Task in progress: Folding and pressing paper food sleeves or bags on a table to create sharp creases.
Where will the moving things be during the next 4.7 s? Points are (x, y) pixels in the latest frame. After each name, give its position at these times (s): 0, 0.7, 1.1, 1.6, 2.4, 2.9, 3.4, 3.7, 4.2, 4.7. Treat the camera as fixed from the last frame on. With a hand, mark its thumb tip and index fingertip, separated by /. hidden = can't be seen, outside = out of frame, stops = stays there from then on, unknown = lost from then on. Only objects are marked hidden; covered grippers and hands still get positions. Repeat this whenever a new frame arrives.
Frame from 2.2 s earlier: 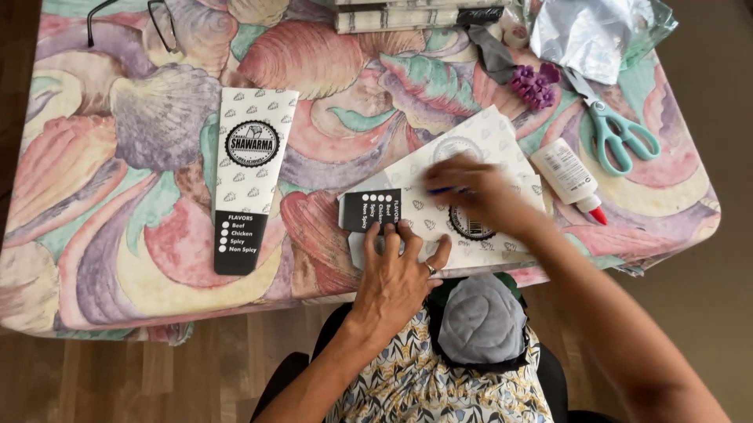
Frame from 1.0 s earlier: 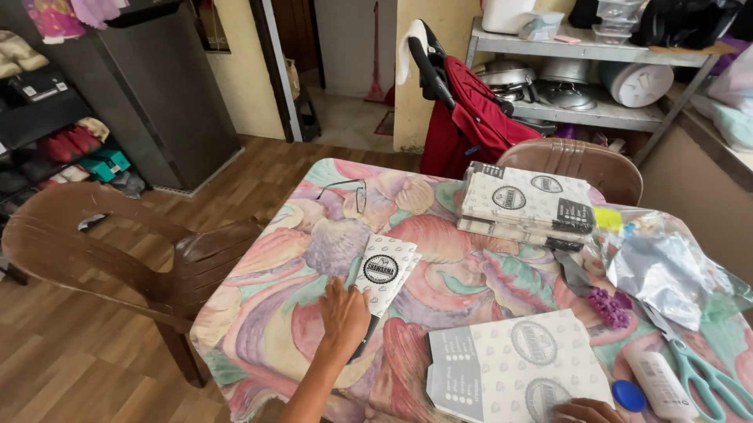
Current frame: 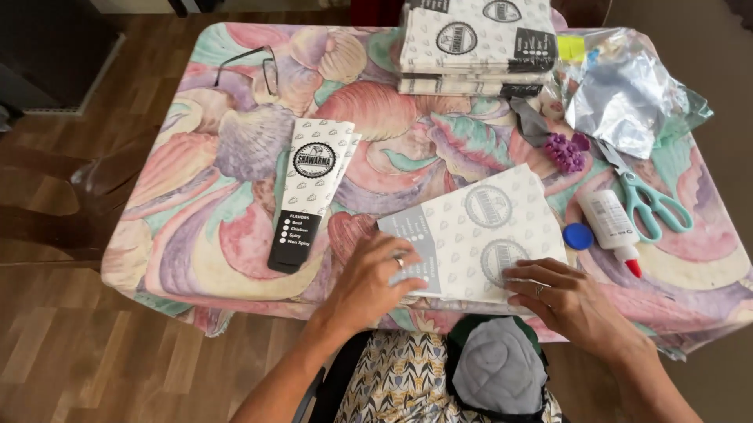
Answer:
left hand: (424, 283)/(420, 261) (435, 282)/(430, 281) (408, 291)/(408, 280) (403, 275)/(392, 282) (421, 302)/(420, 303) (444, 326)/(448, 289) (459, 334)/(468, 288) (462, 339)/(479, 289) (459, 351)/(482, 288) (458, 351)/(481, 291)
right hand: (515, 302)/(504, 285) (450, 291)/(451, 284) (454, 289)/(449, 285) (449, 276)/(451, 284) (447, 280)/(451, 279) (484, 287)/(485, 284) (503, 292)/(512, 290) (512, 292)/(518, 291) (542, 296)/(543, 292) (543, 301)/(565, 293)

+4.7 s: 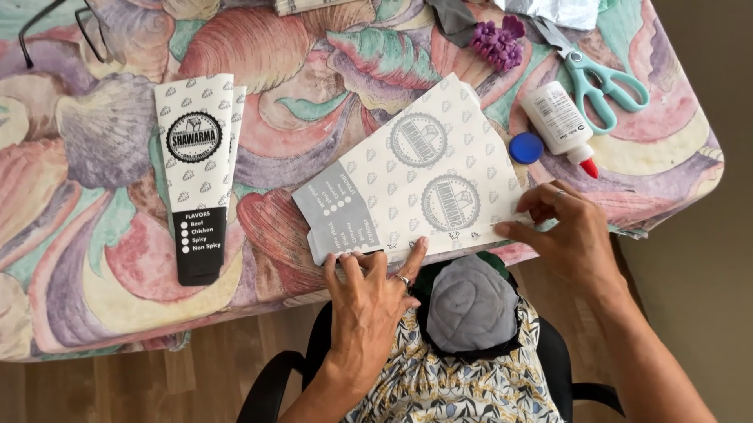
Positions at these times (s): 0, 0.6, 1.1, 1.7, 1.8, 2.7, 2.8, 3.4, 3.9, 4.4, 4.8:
shawarma paper sleeve: (413, 176) (415, 178) (412, 178) (410, 179) (413, 181) (399, 184) (399, 186) (402, 191) stops
blue bottle cap: (526, 148) (517, 166) (514, 224) (452, 240) (511, 227) (366, 247) (371, 246) (358, 257) (288, 247) (275, 244) (275, 244)
left hand: (421, 306)/(427, 242) (417, 308)/(425, 239) (418, 306)/(426, 239) (416, 305)/(424, 240) (417, 301)/(423, 239) (402, 277)/(375, 236) (404, 265)/(384, 234) (371, 259)/(363, 246) (293, 252)/(288, 233) (342, 259)/(338, 268) (359, 263)/(356, 274)
right hand: (498, 231)/(520, 217) (504, 179)/(509, 157) (511, 241)/(502, 221) (455, 258)/(441, 231) (512, 243)/(505, 221) (394, 259)/(386, 224) (416, 252)/(402, 243) (415, 251)/(404, 243) (409, 242)/(404, 238) (407, 241)/(414, 243) (405, 242)/(418, 245)

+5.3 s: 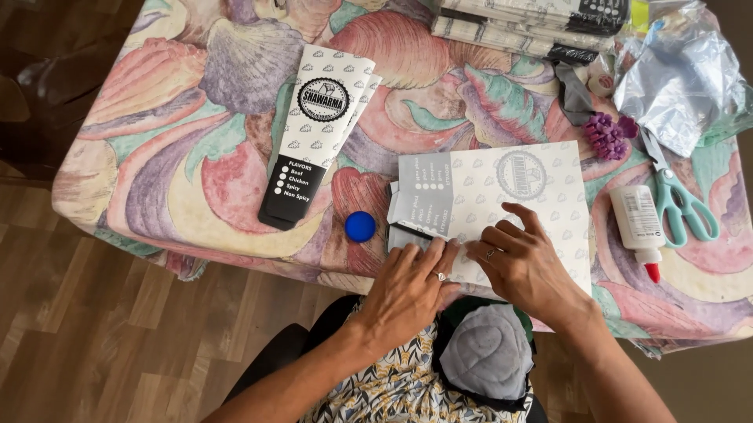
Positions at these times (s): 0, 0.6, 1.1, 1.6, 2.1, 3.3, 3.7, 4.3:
shawarma paper sleeve: (494, 214) (482, 224) (488, 230) (491, 231) (493, 225) (492, 227) (495, 233) (491, 228)
left hand: (458, 284)/(436, 272) (455, 288)/(441, 249) (440, 268)/(437, 256) (409, 236)/(408, 243) (401, 233)/(411, 228) (423, 229)/(410, 256) (438, 246)/(430, 252) (479, 306)/(481, 251)
right hand: (470, 251)/(477, 258) (495, 162)/(499, 170) (469, 246)/(468, 250) (493, 255)/(484, 250) (535, 278)/(534, 269) (542, 283)/(539, 273) (556, 284)/(546, 273) (464, 237)/(452, 222)

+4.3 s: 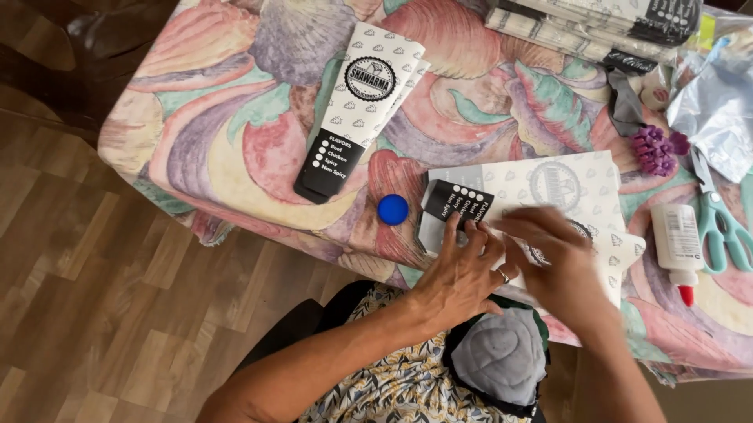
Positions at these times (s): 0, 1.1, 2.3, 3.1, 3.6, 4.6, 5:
shawarma paper sleeve: (529, 235) (521, 240) (517, 242) (522, 245) (519, 246) (340, 120) (339, 118)
shawarma paper sleeve: (535, 186) (535, 186) (535, 186) (535, 186) (535, 186) (535, 186) (526, 221)
blue bottle cap: (393, 209) (569, 224) (598, 290) (553, 215) (642, 245) (651, 236) (651, 236)
left hand: (503, 313)/(512, 258) (463, 255)/(500, 250) (493, 311)/(504, 254) (493, 304)/(505, 257) (480, 251)/(487, 250) (341, 132)/(301, 117) (463, 265)/(462, 251)
right hand: (503, 240)/(493, 223) (562, 231)/(556, 214) (587, 301)/(585, 286) (545, 226)/(544, 205) (646, 260)/(639, 247) (553, 300)/(552, 297) (551, 297)/(549, 294)

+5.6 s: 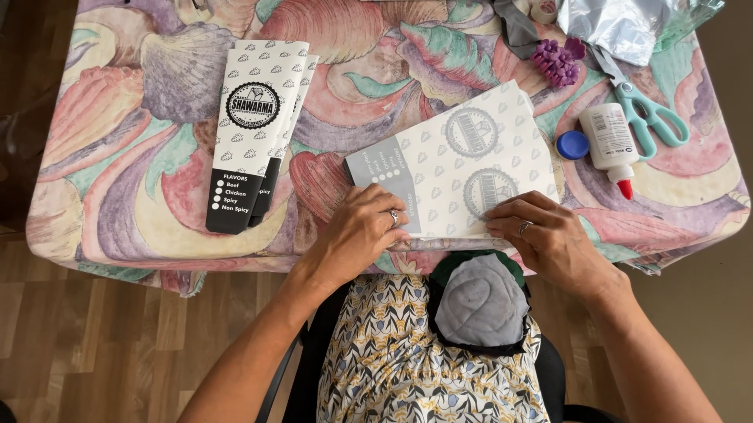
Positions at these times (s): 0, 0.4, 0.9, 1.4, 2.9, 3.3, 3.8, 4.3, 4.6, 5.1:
left hand: (406, 231)/(399, 224) (406, 232)/(400, 225) (404, 231)/(398, 230) (406, 232)/(403, 227) (383, 227)/(373, 225) (383, 216)/(370, 224) (378, 214)/(369, 227) (381, 215)/(370, 224) (378, 213)/(365, 221) (402, 245)/(409, 245)
right hand: (494, 229)/(490, 229) (492, 230)/(489, 229) (474, 224)/(471, 227) (466, 219)/(465, 224) (430, 223)/(431, 228) (427, 214)/(432, 219) (420, 218)/(424, 217) (426, 211)/(430, 216) (431, 219)/(429, 218) (436, 217)/(442, 216)

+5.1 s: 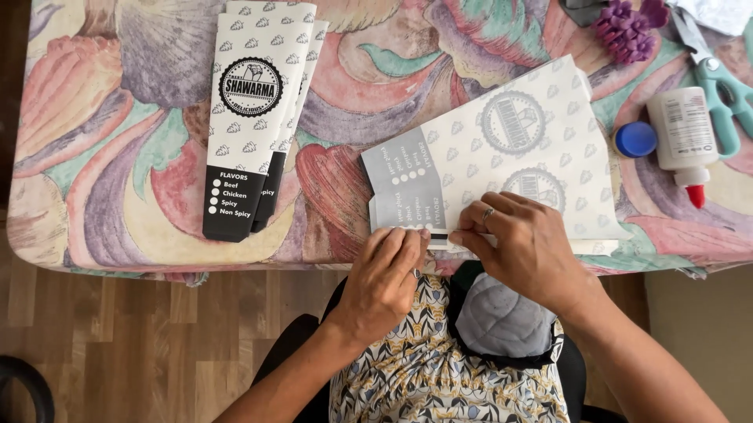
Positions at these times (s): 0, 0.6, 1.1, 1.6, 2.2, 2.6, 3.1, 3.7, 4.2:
blue bottle cap: (635, 139) (635, 139) (635, 139) (635, 139) (635, 139) (635, 139) (626, 144) (626, 250) (608, 251)
left hand: (415, 255)/(422, 254) (452, 285)/(455, 237) (469, 310)/(490, 233) (463, 304)/(497, 237) (462, 301)/(512, 244) (462, 297)/(509, 244) (462, 304)/(510, 241) (440, 268)/(501, 237) (436, 265)/(501, 236)
right hand: (455, 229)/(463, 229) (507, 237)/(510, 232) (525, 243)/(539, 240) (535, 238)/(544, 238) (577, 244)/(584, 238) (590, 238)/(607, 228) (618, 158)/(628, 139) (626, 270)/(625, 233) (602, 266)/(606, 235)

